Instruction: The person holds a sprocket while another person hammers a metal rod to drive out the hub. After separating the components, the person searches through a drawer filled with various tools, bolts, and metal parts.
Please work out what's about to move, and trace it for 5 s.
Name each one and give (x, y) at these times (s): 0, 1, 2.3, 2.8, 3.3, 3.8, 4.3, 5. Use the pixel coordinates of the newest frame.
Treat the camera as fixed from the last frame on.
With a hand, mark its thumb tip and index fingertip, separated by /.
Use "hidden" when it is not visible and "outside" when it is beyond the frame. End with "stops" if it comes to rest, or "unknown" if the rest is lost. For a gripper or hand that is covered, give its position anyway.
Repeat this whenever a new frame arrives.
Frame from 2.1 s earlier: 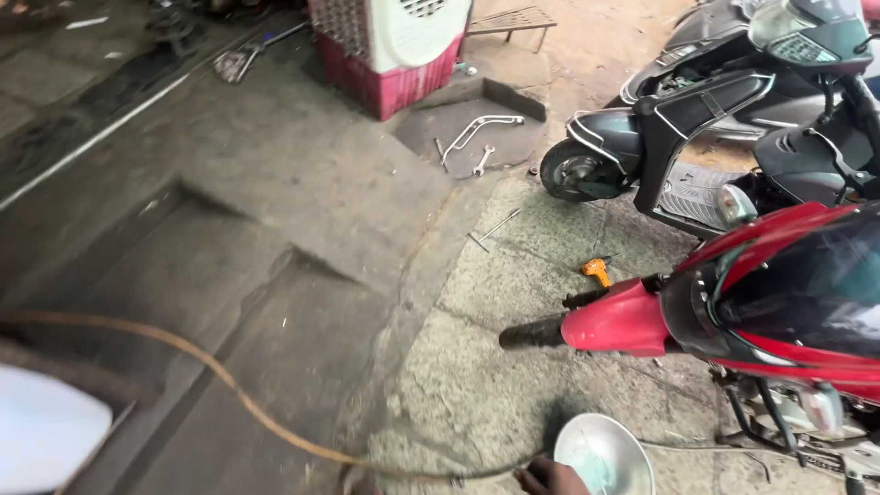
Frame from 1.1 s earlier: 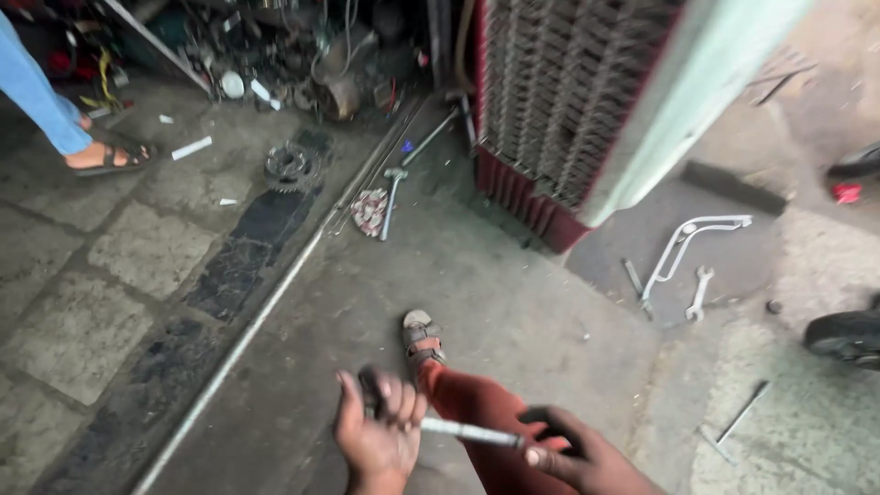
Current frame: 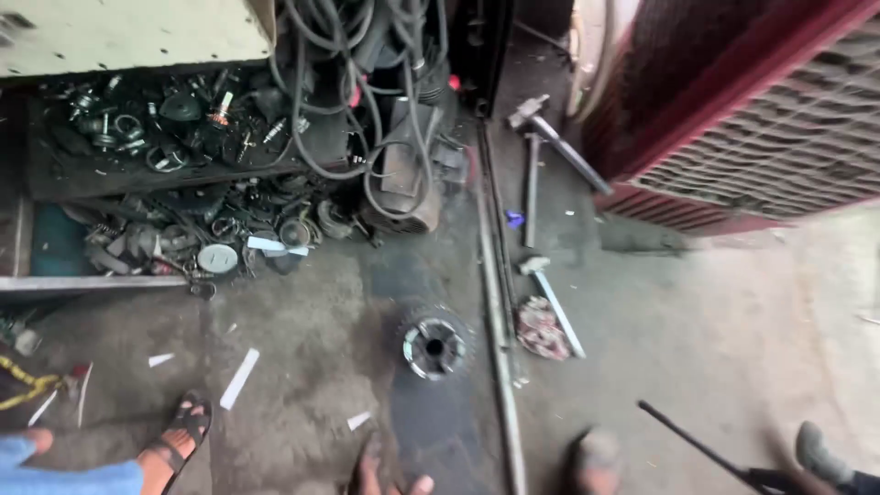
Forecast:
toothed sprocket with hub: (435, 346) (435, 346) (483, 275) (478, 272) (477, 280) (448, 278) (441, 265) (436, 253)
long hex-headed metal rod: (704, 451) (637, 317) (593, 277) (579, 280) (465, 264) stops
left hand: outside/(374, 452) (440, 335)/(439, 260) (446, 334)/(442, 260) (445, 336)/(443, 258) (434, 333)/(423, 254) (405, 271)/(414, 282) (413, 270)/(407, 289) (414, 269)/(407, 290)
right hand: (730, 420)/(726, 401) (687, 356)/(673, 347) (636, 292)/(623, 287) (613, 288)/(602, 276) (608, 278)/(591, 271) (483, 279)/(481, 286) (502, 245)/(483, 254) (482, 240)/(478, 265)

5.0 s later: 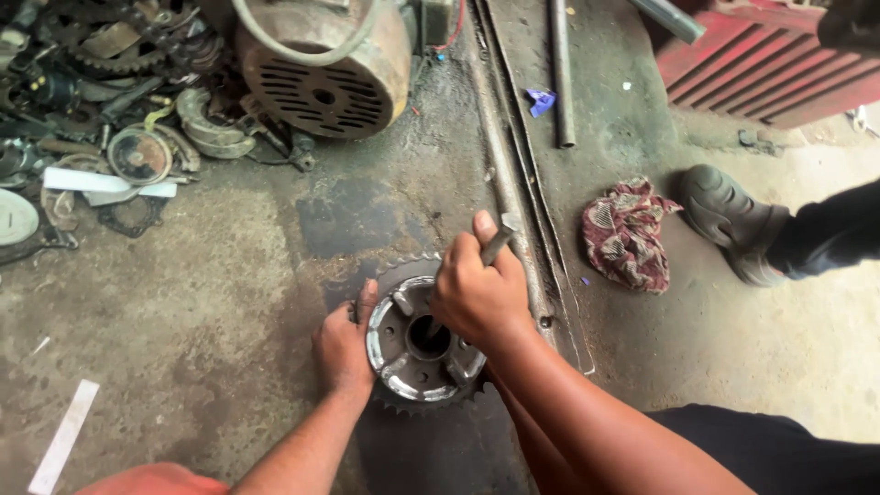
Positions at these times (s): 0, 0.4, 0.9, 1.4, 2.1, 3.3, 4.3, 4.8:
right hand: (495, 211)/(497, 263) (493, 205)/(490, 255) (489, 206)/(490, 253) (505, 228)/(510, 251) (491, 240)/(497, 264) (497, 231)/(509, 254) (474, 271)/(481, 285) (477, 297)/(471, 318)

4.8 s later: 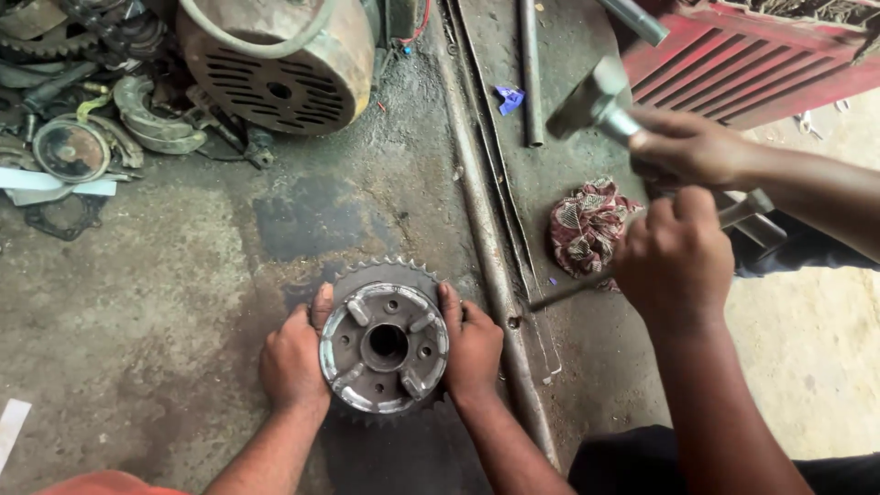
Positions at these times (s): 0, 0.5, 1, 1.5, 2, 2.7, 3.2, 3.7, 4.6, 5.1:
toothed sprocket with hub: (385, 344) (383, 349) (387, 352) (420, 331) (435, 351) (548, 357) (578, 384) (514, 370) (444, 356) (408, 361)
left hand: (328, 290)/(319, 324) (327, 297)/(278, 288) (330, 298)/(276, 275) (344, 312)/(301, 275) (347, 325)/(339, 335) (396, 285)/(376, 290) (495, 346)/(486, 297) (431, 357)/(411, 258) (362, 259)/(340, 290) (342, 274)/(333, 297)
right hand: (444, 291)/(439, 312) (445, 290)/(473, 291) (451, 291)/(473, 299) (363, 310)/(361, 285) (389, 373)/(393, 366) (644, 286)/(598, 298) (748, 324)/(683, 341) (700, 344)/(677, 362) (644, 223)/(680, 270) (525, 186)/(542, 247)

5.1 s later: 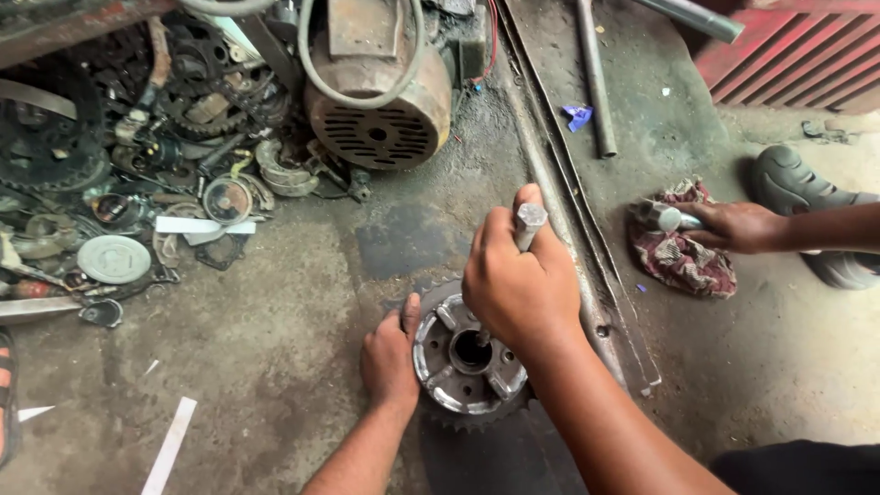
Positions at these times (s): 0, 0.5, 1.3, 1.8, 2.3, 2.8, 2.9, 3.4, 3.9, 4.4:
toothed sprocket with hub: (469, 353) (470, 345) (473, 336) (474, 337) (479, 339) (462, 336) (456, 344) (445, 340) (453, 341) (458, 347)
left hand: (416, 296)/(413, 320) (413, 293)/(407, 325) (416, 287)/(412, 317) (416, 288)/(410, 317) (414, 292)/(407, 327) (398, 294)/(393, 329) (396, 293)/(390, 329) (392, 289)/(390, 323) (396, 288)/(395, 318) (403, 299)/(375, 306)
right hand: (532, 206)/(544, 243) (532, 203)/(535, 242) (485, 224)/(518, 251) (504, 206)/(522, 237) (506, 202)/(533, 233) (506, 224)/(515, 247) (507, 233)/(513, 254) (497, 224)/(502, 243) (485, 250)/(493, 275) (493, 252)/(500, 273)

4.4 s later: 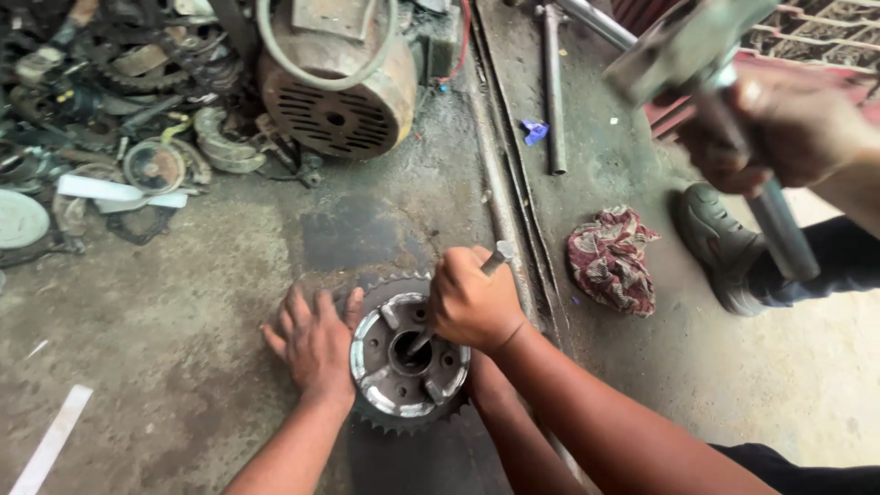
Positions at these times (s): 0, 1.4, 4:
left hand: (357, 296)/(325, 297) (363, 277)/(357, 313) (417, 382)/(387, 394)
right hand: (459, 263)/(463, 286) (504, 305)/(500, 317) (629, 355)/(624, 345)

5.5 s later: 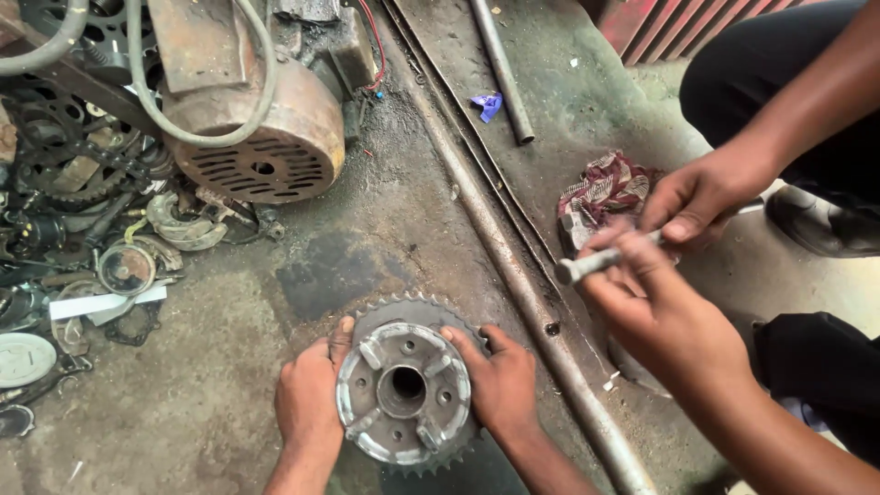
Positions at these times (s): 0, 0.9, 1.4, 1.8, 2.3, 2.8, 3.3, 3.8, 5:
toothed sprocket with hub: (404, 389) (407, 419) (414, 437) (400, 432) (392, 431) (369, 448) (381, 447) (392, 431) (396, 440)
left hand: (347, 321)/(346, 358) (385, 477)/(391, 479) outside outside/(379, 488) (317, 404)/(342, 424) (309, 403)/(328, 432) (326, 407)/(337, 426) (338, 394)/(348, 421) (343, 401)/(360, 438)
right hand: (448, 332)/(468, 348) (420, 351)/(420, 322) (410, 367)/(414, 332) (438, 369)/(449, 359) (431, 381)/(464, 357) (512, 286)/(488, 331) (472, 317)/(459, 372) (431, 261)/(447, 318) (362, 320)/(387, 347)

